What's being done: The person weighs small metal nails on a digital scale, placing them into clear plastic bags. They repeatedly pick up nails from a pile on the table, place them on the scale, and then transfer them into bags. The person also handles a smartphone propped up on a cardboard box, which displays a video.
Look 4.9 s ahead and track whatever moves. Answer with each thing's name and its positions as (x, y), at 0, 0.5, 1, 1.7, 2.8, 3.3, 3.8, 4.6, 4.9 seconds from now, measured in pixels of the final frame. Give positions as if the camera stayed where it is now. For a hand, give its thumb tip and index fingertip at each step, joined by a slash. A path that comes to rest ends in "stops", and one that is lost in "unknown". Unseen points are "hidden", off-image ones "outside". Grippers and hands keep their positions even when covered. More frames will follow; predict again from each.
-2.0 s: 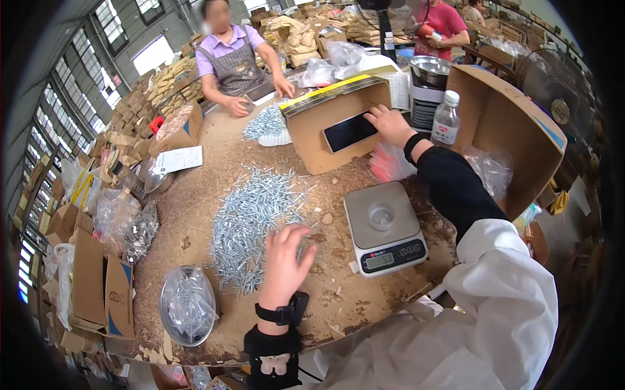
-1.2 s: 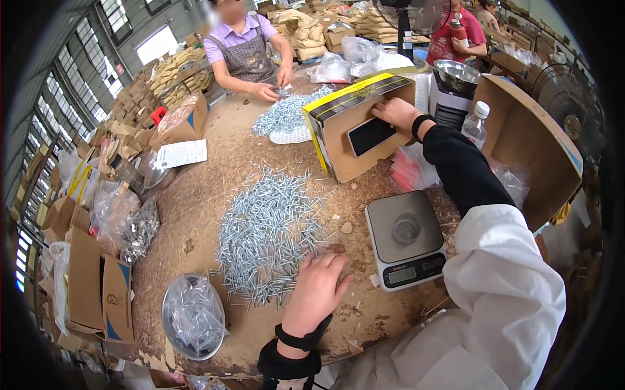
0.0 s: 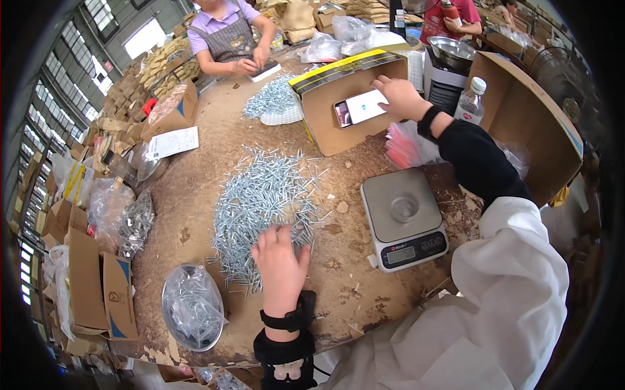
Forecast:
small clear plastic cup: (403, 208) (396, 202) (355, 211) (301, 221) (392, 206) stops
left hand: (306, 248)/(291, 228) (312, 252)/(285, 223) (307, 247)/(296, 231) (294, 225)/(277, 201) (281, 237)/(279, 228) (315, 264)/(297, 232) (304, 232)/(296, 216) (379, 203)/(377, 203) (342, 211)/(339, 207)
right hand: (383, 108)/(378, 90) (412, 216)/(382, 186) (341, 237)/(331, 218) (306, 240)/(291, 217) (422, 152)/(425, 147) (418, 155)/(416, 140) stops

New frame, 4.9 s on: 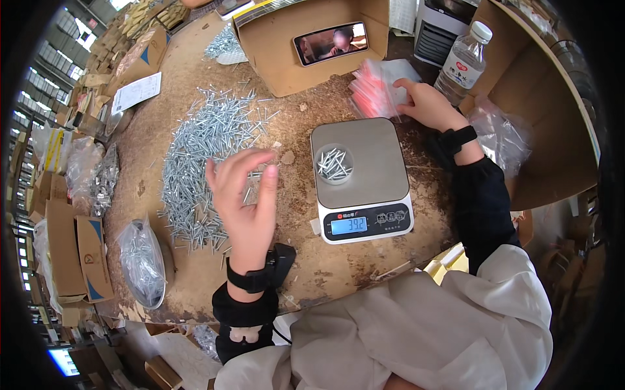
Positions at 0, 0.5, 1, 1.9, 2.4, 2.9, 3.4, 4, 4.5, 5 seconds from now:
clear zip bag: hidden hidden (393, 84) (339, 200) (324, 223) (339, 243) (331, 233) (319, 252) (273, 192) (287, 190)
left hand: (273, 166)/(271, 160) (283, 174)/(278, 168) (330, 171)/(326, 159) (339, 229)/(330, 209) (357, 278)/(337, 263) (343, 244)/(341, 256) (326, 238)/(309, 241) (352, 277)/(346, 216) (306, 192)/(285, 169) (308, 188)/(291, 171)
right hand: (403, 106)/(396, 86) (411, 93)/(399, 70) (409, 87)/(396, 61) (360, 223)/(329, 208) (350, 247)/(327, 252) (354, 247)/(352, 250) (360, 245)/(356, 239) (355, 255)/(344, 239) (356, 171)/(345, 157) (363, 170)/(358, 157)

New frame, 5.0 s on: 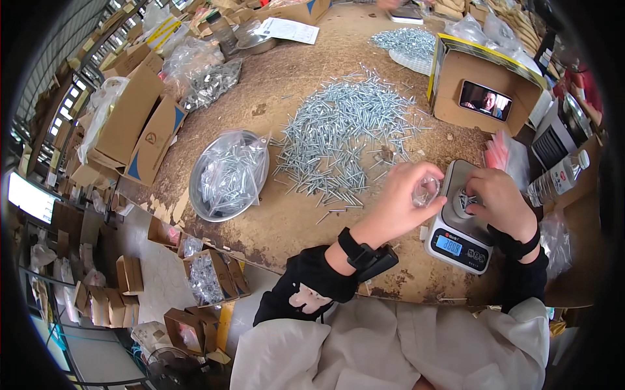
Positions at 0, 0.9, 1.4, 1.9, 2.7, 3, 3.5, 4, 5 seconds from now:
small clear plastic cup: (466, 204) (466, 204) (466, 204) (466, 204) (466, 204) (466, 204) (460, 209) (498, 188) (495, 204)
clear zip bag: (426, 191) (399, 185) (384, 181) (389, 184) (416, 198) (411, 193) hidden hidden (408, 184)
left hand: (441, 199)/(439, 179) (420, 183)/(418, 164) (404, 174)/(401, 154) (408, 180)/(407, 161) (434, 202)/(431, 162) (425, 196)/(428, 175) (382, 192)/(389, 179) (397, 194)/(401, 189) (429, 195)/(417, 146)
right hand: (472, 210)/(476, 198) (471, 159)/(480, 145) (473, 199)/(474, 194) (472, 194)/(471, 188) (425, 239)/(430, 220) (427, 250)/(420, 210) (460, 236)/(455, 192) (489, 211)/(506, 154) (494, 222)/(495, 178)

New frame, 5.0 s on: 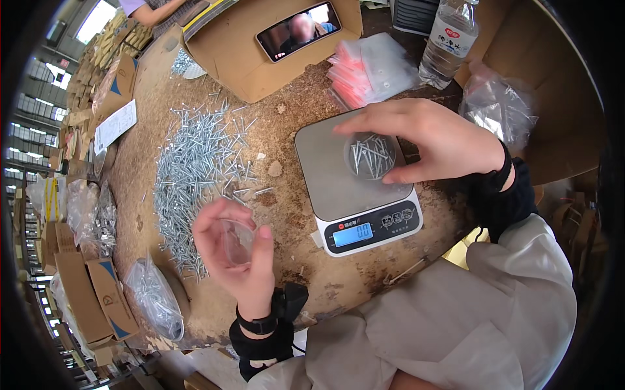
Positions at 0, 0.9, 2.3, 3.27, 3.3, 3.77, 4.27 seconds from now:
small clear plastic cup: (370, 155) (369, 159) (379, 225) (355, 139) stops
clear zip bag: (234, 244) (238, 242) (357, 240) (370, 255) (370, 254) (378, 244) (378, 262)
left hand: (272, 225)/(214, 197) (269, 223)/(221, 197) (401, 239)/(360, 176) (393, 282)/(354, 216) (389, 280)/(363, 229) (380, 263)/(380, 259) (351, 275)/(345, 274)
right hand: (389, 172)/(342, 130) (382, 175)/(346, 110) (376, 250)/(333, 183) (394, 255)/(399, 249) (393, 254)/(398, 248) (387, 255)/(387, 248) (401, 261)/(412, 253)

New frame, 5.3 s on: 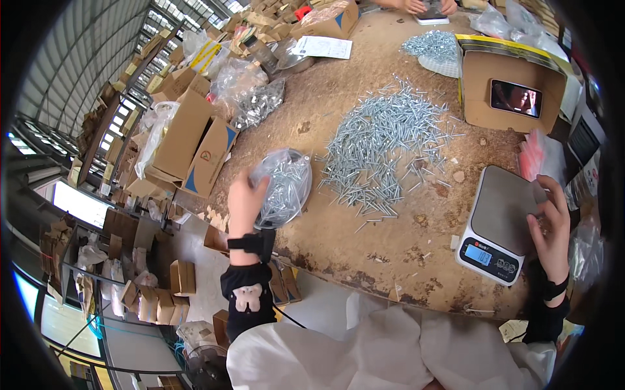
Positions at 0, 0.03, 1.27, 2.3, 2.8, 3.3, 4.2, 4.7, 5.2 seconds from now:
small clear plastic cup: (538, 196) (539, 197) (566, 199) (573, 207) (576, 211) (582, 215) (540, 249) (548, 228) (541, 232)
clear zip bag: (260, 175) (261, 173) (508, 176) (509, 183) (515, 203) (515, 203) (508, 255) (259, 163) hidden
clear zip bag of nails: hidden hidden (517, 205) (513, 202) (561, 192) (563, 192) (521, 248) hidden hidden
left hand: (264, 175)/(254, 171) (267, 170)/(255, 165) (521, 152)/(496, 156) (519, 152)/(499, 160) (501, 164)/(498, 143) (499, 200)/(502, 183) (505, 251)/(508, 240) (257, 167)/(255, 153) (282, 210)/(286, 175)
right hand: (535, 219)/(542, 216) (535, 220)/(543, 217) (551, 210)/(560, 213) (513, 237)/(509, 232) (564, 200)/(568, 193) (568, 202)/(575, 195) (524, 248)/(533, 234) (539, 221)/(542, 213) (529, 231)/(534, 221)

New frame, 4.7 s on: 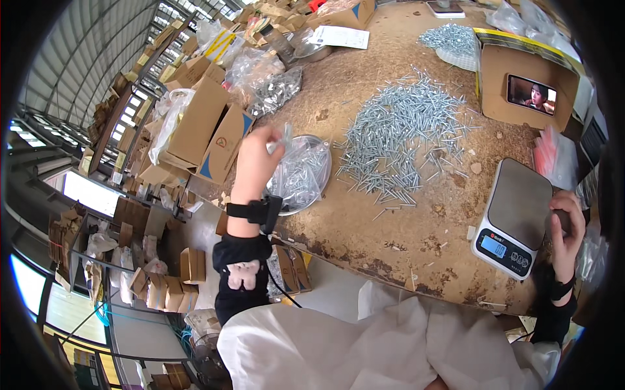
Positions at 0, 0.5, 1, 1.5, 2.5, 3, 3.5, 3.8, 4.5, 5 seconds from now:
small clear plastic cup: (561, 222) (553, 227) (549, 235) (551, 229) (551, 218) (542, 225) (545, 224) (568, 219) hidden hidden
clear zip bag of nails: hidden hidden hidden (430, 189) (518, 199) (518, 199) (537, 198) (558, 195) (529, 173) (494, 203)
clear zip bag of nails: hidden hidden hidden hidden (461, 182) (449, 163) (517, 201) (515, 203) (515, 203) (494, 209)
clear zip bag of nails: hidden hidden (290, 161) (446, 231) (444, 224) (444, 224) (444, 224) (444, 224) (440, 197) (496, 166)
left hand: (279, 150)/(278, 137) (302, 195)/(307, 161) (270, 164)/(265, 144) (425, 207)/(431, 192) (457, 184)/(454, 165) (436, 156)/(435, 156) (508, 182)/(506, 176) (441, 211)/(450, 189) (418, 173)/(412, 170) (490, 159)/(484, 155)
right hand: (552, 216)/(555, 208) (543, 224)/(548, 215) (536, 228)/(540, 224) (539, 226)/(543, 222) (541, 212)/(544, 196) (534, 226)/(537, 201) (542, 226)/(545, 216) (560, 212)/(567, 202) (533, 205)/(538, 201) (496, 245)/(499, 232)

